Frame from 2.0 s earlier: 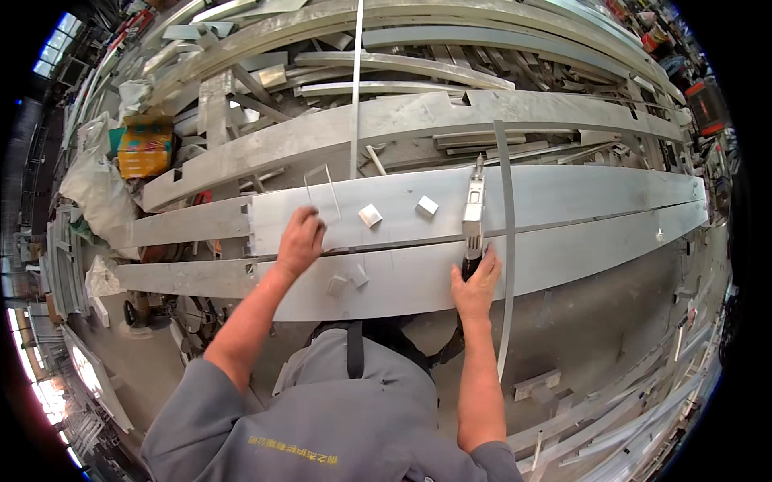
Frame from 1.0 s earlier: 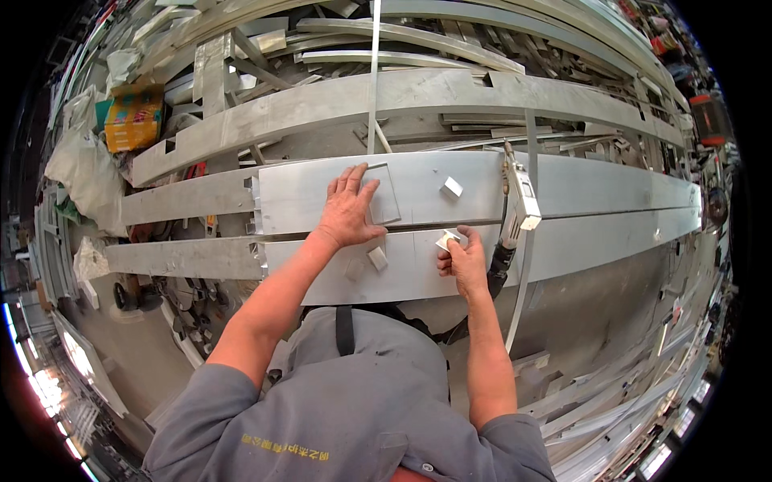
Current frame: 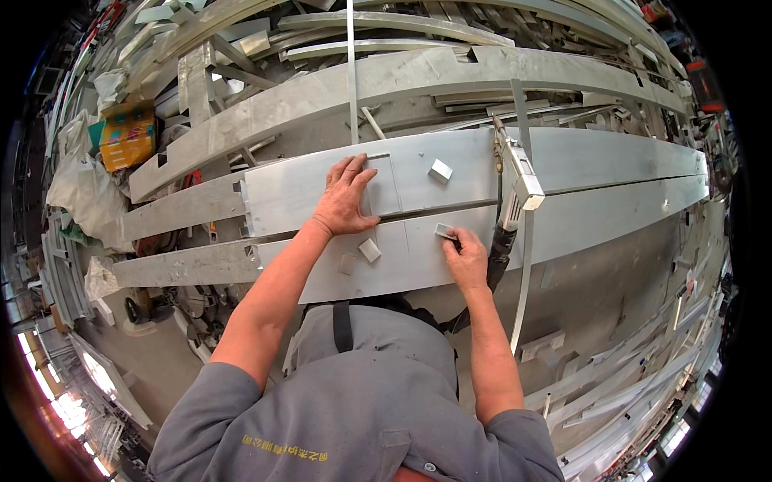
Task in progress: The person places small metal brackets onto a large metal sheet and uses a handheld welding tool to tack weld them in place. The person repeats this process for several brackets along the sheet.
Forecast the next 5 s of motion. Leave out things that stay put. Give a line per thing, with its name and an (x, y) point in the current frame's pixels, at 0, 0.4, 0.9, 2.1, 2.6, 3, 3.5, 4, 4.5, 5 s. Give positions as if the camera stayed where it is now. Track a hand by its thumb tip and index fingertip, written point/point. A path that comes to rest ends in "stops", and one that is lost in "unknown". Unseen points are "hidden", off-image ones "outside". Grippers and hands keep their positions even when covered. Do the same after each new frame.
handheld laser welding gun: (519, 181) (519, 181) (519, 181) (519, 181) (519, 181) (519, 181) (519, 181) (519, 181) (525, 174) (497, 191)
small metal bracket: (446, 231) (446, 231) (388, 208) stops
left hand: (372, 216)/(374, 170) (371, 216)/(375, 171) (374, 216)/(373, 171) (373, 217)/(374, 175) (374, 217)/(374, 177) (375, 217)/(374, 177) (375, 217)/(375, 176) (380, 219)/(383, 204) stops
right hand: (448, 240)/(452, 233) (447, 240)/(450, 234) (398, 217)/(395, 209) (397, 218)/(394, 211) (397, 219)/(393, 207) (398, 220)/(397, 207) (399, 218)/(399, 213) (396, 217)/(396, 212) (499, 228)/(526, 224) (498, 215)/(488, 213)

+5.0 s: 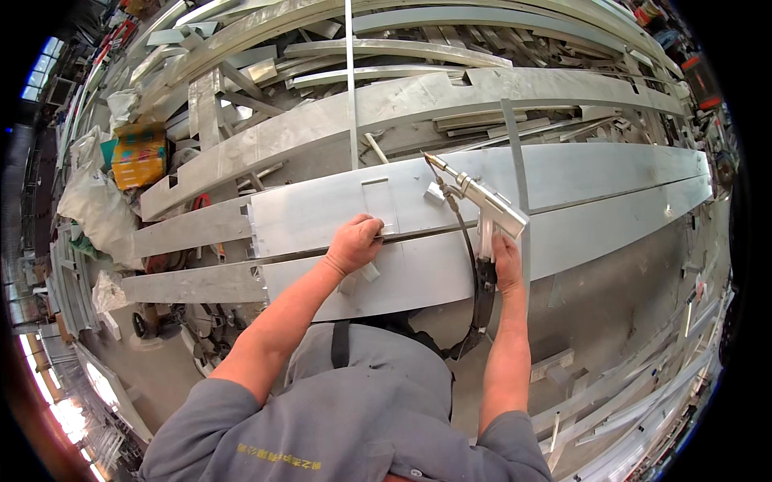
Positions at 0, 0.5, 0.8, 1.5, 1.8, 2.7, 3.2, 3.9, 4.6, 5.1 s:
handheld laser welding gun: (491, 210) (477, 255) (479, 274) (454, 276) (454, 276) (452, 274) (457, 281) (491, 288) (456, 253) (443, 241)
small metal bracket: (434, 193) (434, 193) (434, 193) (434, 193) (434, 193) (434, 193) (434, 193) (439, 193) (360, 194) (376, 187)
left hand: (377, 238)/(378, 229) (377, 238)/(379, 228) (378, 237)/(380, 227) (378, 237)/(380, 229) (379, 238)/(380, 229) (383, 239)/(381, 232) (380, 239)/(379, 230) (436, 198)/(433, 182) (347, 199)/(347, 193) (364, 197)/(367, 190)
right hand: (494, 234)/(486, 233) (481, 290)/(464, 262) (472, 312)/(463, 277) (453, 297)/(450, 305) (451, 298)/(449, 304) (448, 294)/(447, 302) (453, 302)/(449, 309) (480, 312)/(475, 317) (449, 280)/(446, 278) (439, 276)/(440, 278)

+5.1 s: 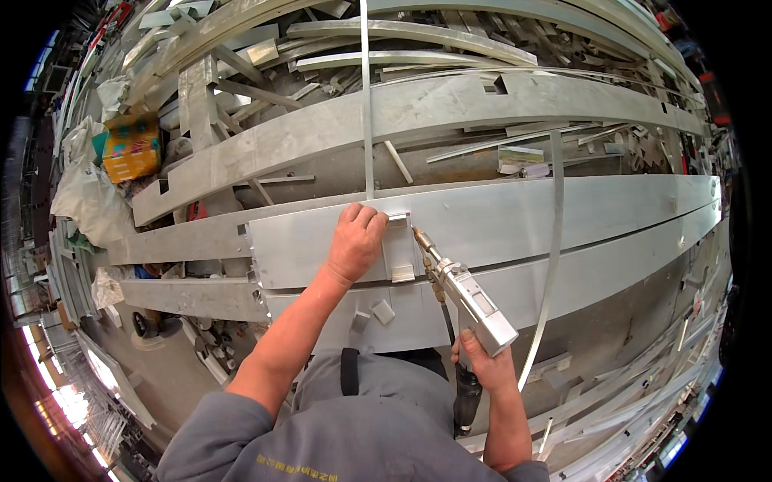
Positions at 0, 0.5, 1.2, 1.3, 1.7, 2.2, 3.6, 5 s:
handheld laser welding gun: (473, 306) (470, 300) (470, 296) (470, 296) (470, 302) (499, 355) (339, 284) (339, 279)
thin rectangular metal frame: (398, 246) (398, 246) (398, 246) (398, 246) (398, 246) (395, 246) (325, 241) (325, 241)
left hand: (381, 226)/(384, 220) (380, 229)/(384, 222) (380, 230)/(384, 223) (380, 231)/(382, 226) (383, 228)/(383, 221) (383, 235)/(371, 239) (370, 406)/(389, 395) (363, 401)/(382, 390)
right hand: (461, 332)/(460, 327) (459, 328)/(460, 318) (458, 320)/(459, 309) (458, 319)/(458, 311) (460, 327)/(458, 319) (484, 381)/(483, 362) (327, 322)/(362, 303) (328, 311)/(362, 309)

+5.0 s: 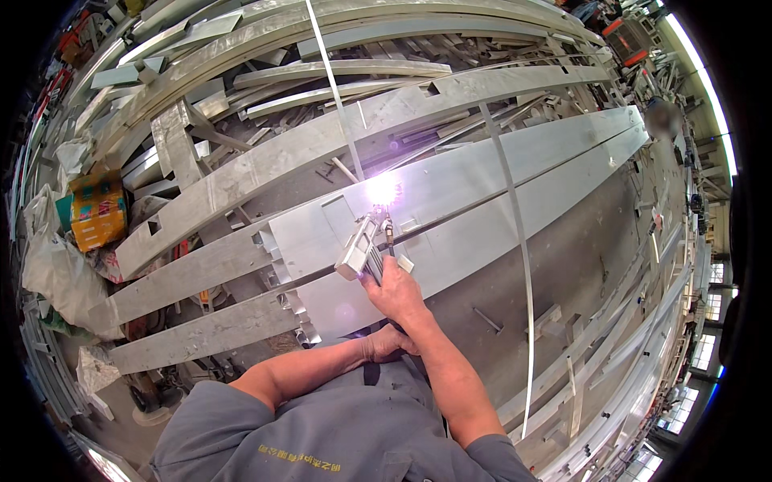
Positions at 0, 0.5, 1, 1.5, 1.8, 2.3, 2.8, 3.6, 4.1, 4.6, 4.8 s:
handheld laser welding gun: (362, 247) (364, 251) (361, 248) (360, 248) (360, 247) (377, 253) (465, 212) (458, 201) (459, 198) (465, 202) (468, 205)
left hand: (417, 352)/(428, 337) (419, 356)/(429, 343) (415, 354)/(425, 339) (417, 353)/(427, 338) (417, 353)/(428, 338) (426, 361)/(438, 347) (493, 319)/(488, 308) (505, 293)/(497, 286) (510, 290)/(499, 283) (510, 297)/(500, 289) (512, 296)/(502, 292)
right hand: (362, 275)/(387, 268) (365, 279)/(387, 272) (362, 277)/(384, 267) (362, 276)/(385, 267) (362, 275)/(385, 266) (376, 286)/(395, 272) (468, 227)/(462, 237) (469, 207)/(459, 223) (469, 206)/(456, 221) (476, 210)/(467, 225) (478, 212)/(468, 226)

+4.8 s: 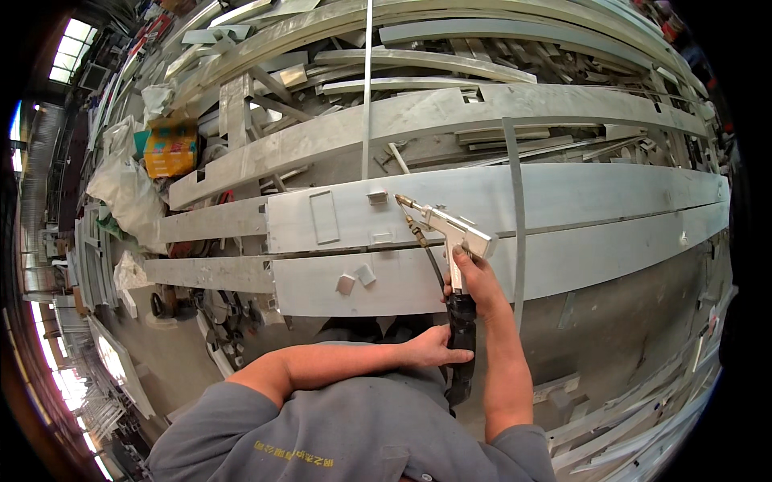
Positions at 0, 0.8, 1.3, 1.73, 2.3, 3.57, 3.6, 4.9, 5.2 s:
handheld laser welding gun: (457, 235) (443, 288) (351, 289) (344, 283) (343, 281) (424, 310) (430, 307) (456, 275) (455, 280)
left hand: (469, 355)/(468, 345) (435, 397)/(439, 392) (362, 394)/(383, 382) (352, 382)/(364, 376) (351, 381)/(363, 375) (397, 404)/(405, 397) (401, 403)/(411, 392) (460, 372)/(463, 363) (458, 377)/(460, 367)
right hand: (455, 248)/(447, 259) (435, 323)/(422, 310) (338, 320)/(362, 305) (333, 310)/(357, 303) (332, 309)/(358, 307) (400, 333)/(403, 334) (406, 329)/(408, 331) (458, 290)/(443, 299) (455, 295)/(442, 305)

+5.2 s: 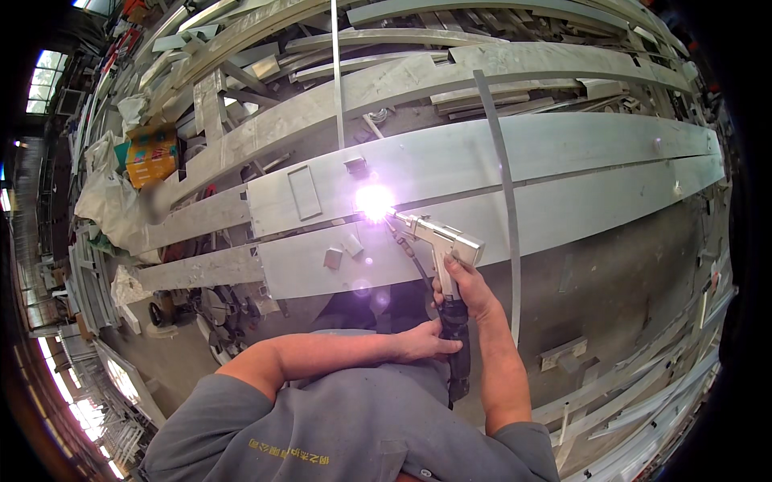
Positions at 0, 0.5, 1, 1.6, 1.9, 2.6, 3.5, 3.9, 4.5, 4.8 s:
handheld laser welding gun: (445, 242) (588, 162) (411, 239) (362, 239) (363, 237) (357, 237) (342, 240) (355, 237) stops
left hand: (461, 344)/(462, 335) (450, 385)/(462, 358) (256, 315)/(262, 306) (243, 318)/(244, 314) (244, 314)/(244, 310) (236, 307)/(243, 301) (226, 311)/(232, 306) (231, 302)/(235, 298) stops
right hand: (447, 256)/(435, 269) (571, 248)/(522, 176) (389, 236)/(387, 223) (332, 239)/(341, 232) (332, 237)/(341, 231) (327, 234)/(329, 234) (308, 240)/(317, 234) (324, 234)/(336, 227) (324, 232)/(330, 229) (323, 232)/(326, 230)

